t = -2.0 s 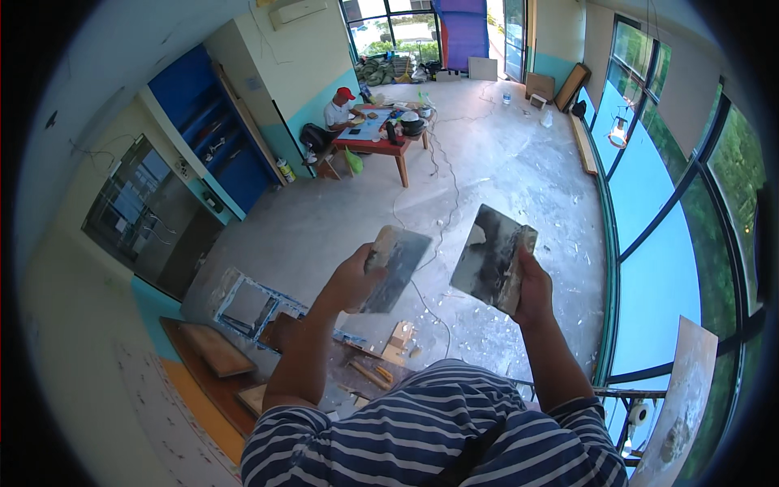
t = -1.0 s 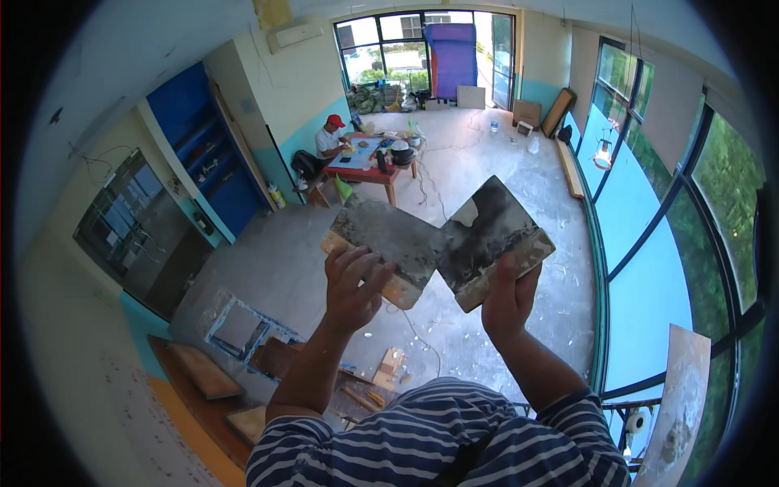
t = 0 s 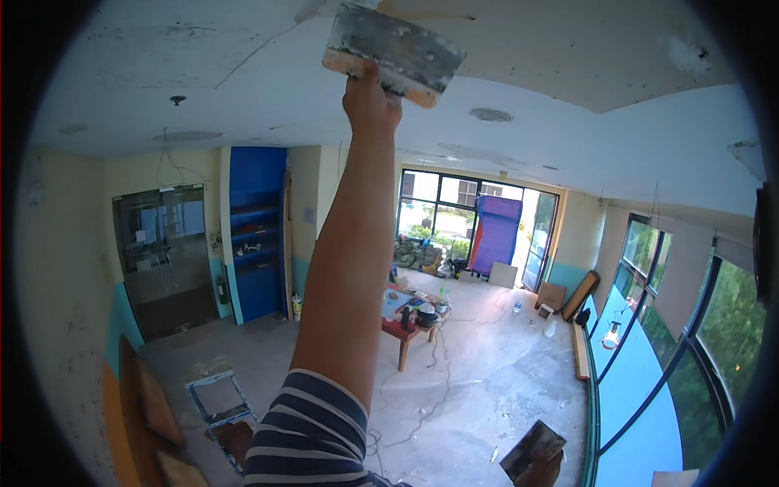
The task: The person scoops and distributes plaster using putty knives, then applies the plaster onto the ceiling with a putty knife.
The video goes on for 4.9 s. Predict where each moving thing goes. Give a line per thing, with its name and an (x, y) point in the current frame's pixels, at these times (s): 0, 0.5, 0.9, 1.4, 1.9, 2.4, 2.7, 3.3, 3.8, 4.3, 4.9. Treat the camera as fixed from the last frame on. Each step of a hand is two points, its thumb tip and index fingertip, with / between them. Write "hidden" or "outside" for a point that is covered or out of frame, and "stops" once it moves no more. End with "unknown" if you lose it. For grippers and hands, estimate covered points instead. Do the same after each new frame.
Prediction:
wide gray putty knife with wooden grip: (393, 54) (451, 13) (429, 24) (439, 27) (405, 58) (445, 289) (464, 443) (372, 464) (399, 466) (477, 394) (460, 362)
wide dark-stained putty knife: (533, 453) (568, 480) (565, 478) (563, 479) (554, 484) (523, 467) (488, 460) (521, 480) (534, 478) (557, 392) (507, 408)
left hand: (370, 62)/(366, 57) outside (422, 28)/(432, 25) (425, 38)/(439, 38) (394, 71)/(380, 69) (433, 271)/(434, 277) (473, 430)/(464, 432) (389, 463)/(375, 453) (396, 473)/(388, 465) (462, 412)/(483, 405) (443, 373)/(445, 351)
right hand: (535, 450)/(546, 441) outside outside outside/(576, 485) outside (543, 467)/(530, 459) (509, 456)/(495, 453) (540, 482)/(530, 475) (550, 476)/(541, 469) (571, 397)/(571, 385) (531, 401)/(524, 391)

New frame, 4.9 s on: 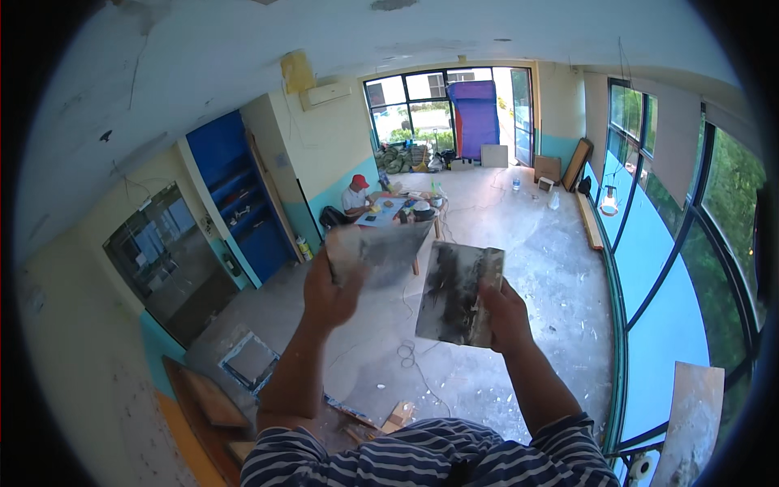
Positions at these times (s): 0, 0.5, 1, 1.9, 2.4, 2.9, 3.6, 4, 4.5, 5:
wide gray putty knife with wooden grip: (380, 252) (365, 315) (369, 265) hidden hidden hidden hidden hidden hidden hidden
wide dark-stained putty knife: (460, 293) (453, 310) (466, 264) (436, 317) (454, 323) (454, 326) (459, 332) (457, 335) stops
left hand: (364, 268)/(359, 245) (362, 295)/(358, 277) (362, 300)/(378, 289) unknown
right hand: (485, 282)/(478, 271) (478, 293)/(459, 287) (479, 274)/(482, 251) (446, 312)/(448, 302) (462, 320)/(465, 308) (462, 322)/(465, 311) (470, 329)/(472, 318) (468, 333)/(469, 322) stops

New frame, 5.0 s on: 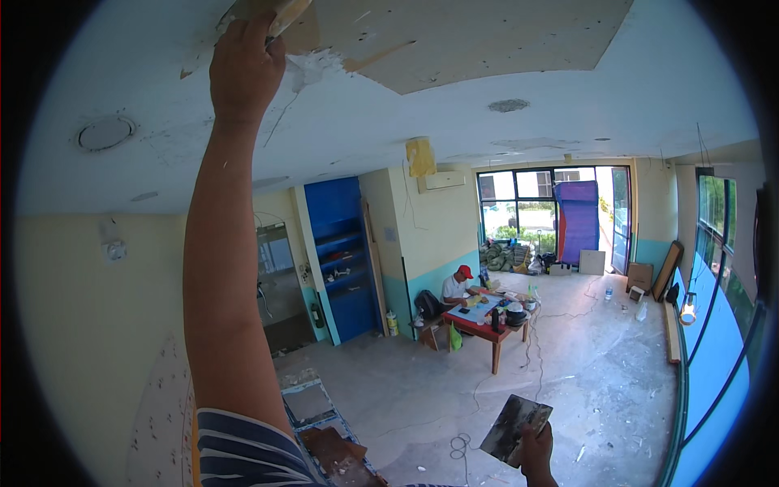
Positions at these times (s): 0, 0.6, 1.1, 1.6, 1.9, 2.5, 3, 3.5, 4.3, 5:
wide gray putty knife with wooden grip: (280, 15) (268, 25) (266, 28) (262, 23) (256, 30) (263, 32) (271, 26) (277, 17) (267, 19) (490, 450)
wide dark-stained putty knife: (515, 430) (513, 428) (510, 430) (510, 429) (510, 430) (509, 431) (510, 431) (514, 429) (515, 438) (527, 466)
left hand: (274, 32)/(269, 15) (272, 8)/(233, 7) (275, 1)/outside outside (262, 6)/(225, 1) (271, 6)/(229, 6) outside/(220, 1) outside outside/(212, 5) (508, 436)/(499, 435)
right hand: (526, 428)/(531, 421) (523, 427)/(527, 420) (521, 429)/(525, 421) (520, 428)/(524, 421) (520, 428)/(524, 421) (518, 429)/(523, 421) (519, 428)/(522, 422) (522, 428)/(526, 421) (528, 436)/(530, 429) (544, 460)/(538, 457)

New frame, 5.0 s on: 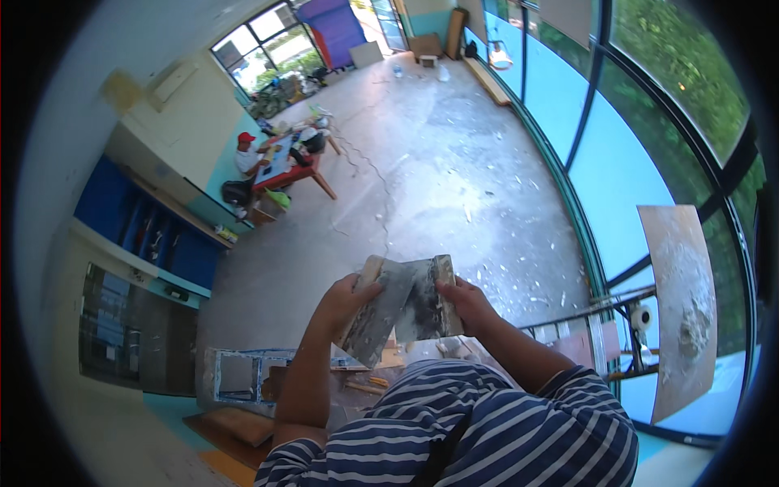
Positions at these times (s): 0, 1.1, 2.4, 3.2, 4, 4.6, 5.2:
wide gray putty knife with wooden grip: (376, 310) (352, 385) (517, 285) (663, 315) (691, 304) (592, 259) (462, 269)
wide dark-stained putty knife: (427, 298) (583, 299) (663, 383) (636, 408) (675, 348) (620, 282) (534, 295)
left hand: (377, 286)/(370, 285) (356, 377)/(343, 375) (522, 274)/(514, 268) (671, 302)/(663, 294) (685, 293)/(686, 285) (566, 267)/(586, 260) (447, 261)/(450, 253)
right hand: (440, 283)/(430, 280) (601, 300)/(593, 292) (673, 390)/(668, 389) (644, 415)/(641, 411) (685, 362)/(683, 349) (643, 279)/(629, 266) (562, 284)/(540, 282)

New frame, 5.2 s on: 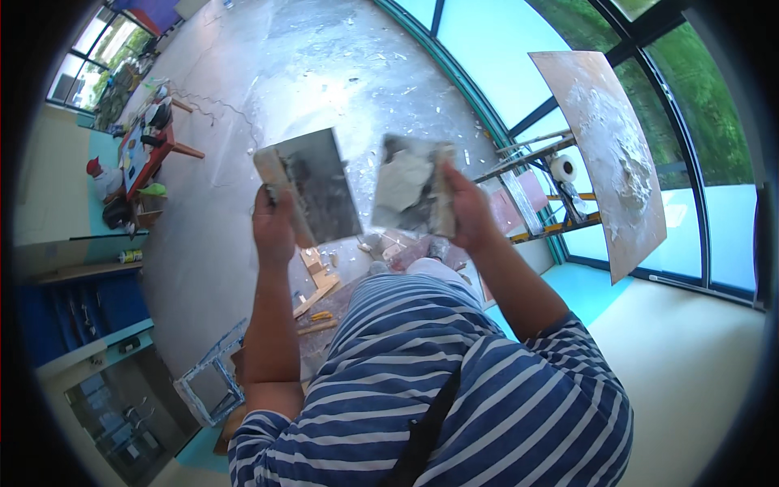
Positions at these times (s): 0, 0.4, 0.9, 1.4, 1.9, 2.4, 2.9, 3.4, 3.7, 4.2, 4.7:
wide gray putty knife with wooden grip: (309, 189) (295, 228) (249, 252) (248, 255) (200, 339) (214, 353) (210, 346) (207, 339) (200, 331) (112, 395) hidden
wide dark-stained putty knife: (414, 185) (352, 205) (336, 179) (269, 186) (225, 232) (222, 240) (217, 256) (228, 260) (245, 270) (251, 262) (247, 236)
left hand: (287, 190)/(288, 177) (285, 200)/(295, 205) (241, 257)/(241, 245) (265, 284)/(246, 266) (221, 365)/(201, 353) (241, 369)/(228, 358) (242, 366)/(217, 354) (239, 352)/(214, 348) (227, 339)/(206, 346) (137, 409)/(124, 418) unknown
right hand: (447, 161)/(417, 166) (376, 171)/(354, 183) (363, 157)/(342, 159) (280, 156)/(258, 167) (224, 194)/(212, 210) (224, 212)/(216, 212) (217, 228)/(208, 228) (224, 233)/(215, 239) (236, 237)/(227, 244) (243, 229)/(228, 255) (246, 204)/(227, 225)

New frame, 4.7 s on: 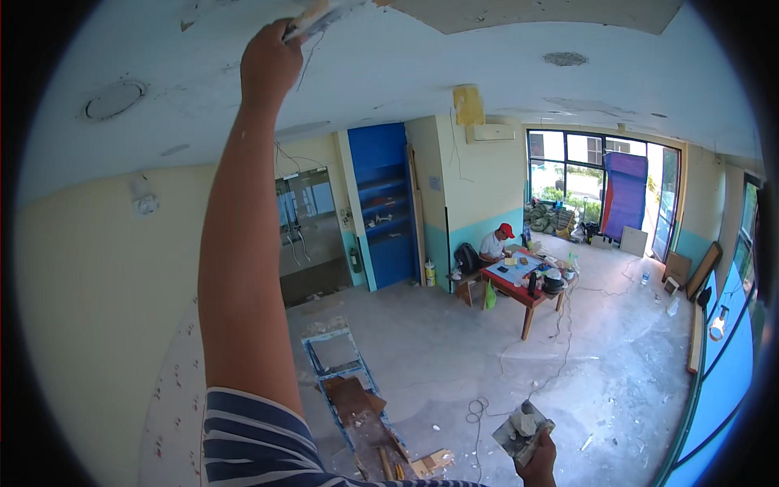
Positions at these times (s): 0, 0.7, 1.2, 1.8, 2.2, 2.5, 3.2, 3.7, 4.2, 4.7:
wide gray putty knife with wooden grip: (319, 17) (306, 7) (318, 33) (408, 2) (434, 43) (347, 34) (250, 49) (493, 407) (462, 399) (456, 449)
wide dark-stained putty knife: (523, 432) (538, 442) (549, 445) (579, 472) (583, 477) (576, 465) (548, 450) (540, 411) (532, 423) (516, 453)
left hand: (303, 33)/(291, 19) (291, 7)/outside (312, 40)/(304, 39) outside (421, 47)/(415, 53) (334, 47)/(324, 37) (251, 44)/(230, 54) (489, 414)/(488, 398) (454, 389)/(451, 381) (464, 430)/(464, 430)
right hand: (547, 427)/(530, 416) (560, 444)/(547, 435) (572, 448)/(560, 435) (596, 482)/(592, 464) outside/(596, 474) (597, 472)/(591, 457) (573, 449)/(561, 434) (566, 412)/(550, 399) (557, 415)/(539, 402) (542, 443)/(523, 435)

